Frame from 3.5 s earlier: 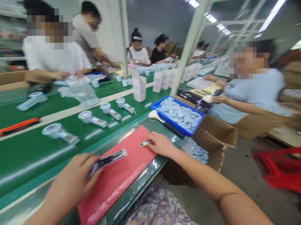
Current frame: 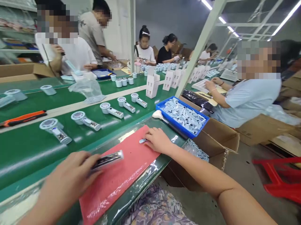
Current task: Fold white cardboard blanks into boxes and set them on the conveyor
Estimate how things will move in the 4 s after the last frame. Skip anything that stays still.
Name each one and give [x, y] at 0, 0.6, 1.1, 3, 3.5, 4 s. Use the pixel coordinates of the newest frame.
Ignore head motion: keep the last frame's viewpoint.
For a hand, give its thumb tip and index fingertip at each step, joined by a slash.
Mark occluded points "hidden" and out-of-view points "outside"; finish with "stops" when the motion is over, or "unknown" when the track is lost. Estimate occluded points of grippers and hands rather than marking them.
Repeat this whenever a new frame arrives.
light blue handheld fan: hidden [110, 170] [113, 176] [49, 144] stops
light blue handheld fan: hidden hidden hidden hidden outside [116, 165]
small light blue cover plate: [143, 141] [117, 164] [120, 172] hidden hidden hidden
right hand: [144, 143]/[142, 140] [119, 166]/[118, 164] [123, 174]/[117, 166] unknown

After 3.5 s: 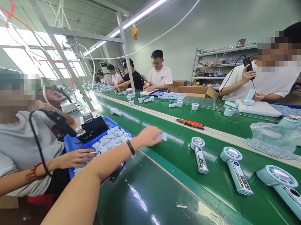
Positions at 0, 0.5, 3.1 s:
light blue handheld fan: [160, 136] outside [231, 166]
light blue handheld fan: [116, 112] [116, 112] [198, 194]
left hand: [161, 143]/[161, 136] outside [212, 191]/[213, 192]

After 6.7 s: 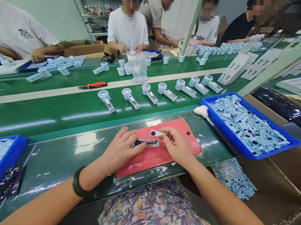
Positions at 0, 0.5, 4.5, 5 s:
light blue handheld fan: [141, 143] [132, 144] hidden hidden
small light blue cover plate: [157, 134] [140, 143] hidden hidden
left hand: [132, 144]/[143, 145] [137, 145]/[140, 138] unknown
right hand: [161, 137]/[158, 134] [144, 143]/[142, 144] unknown

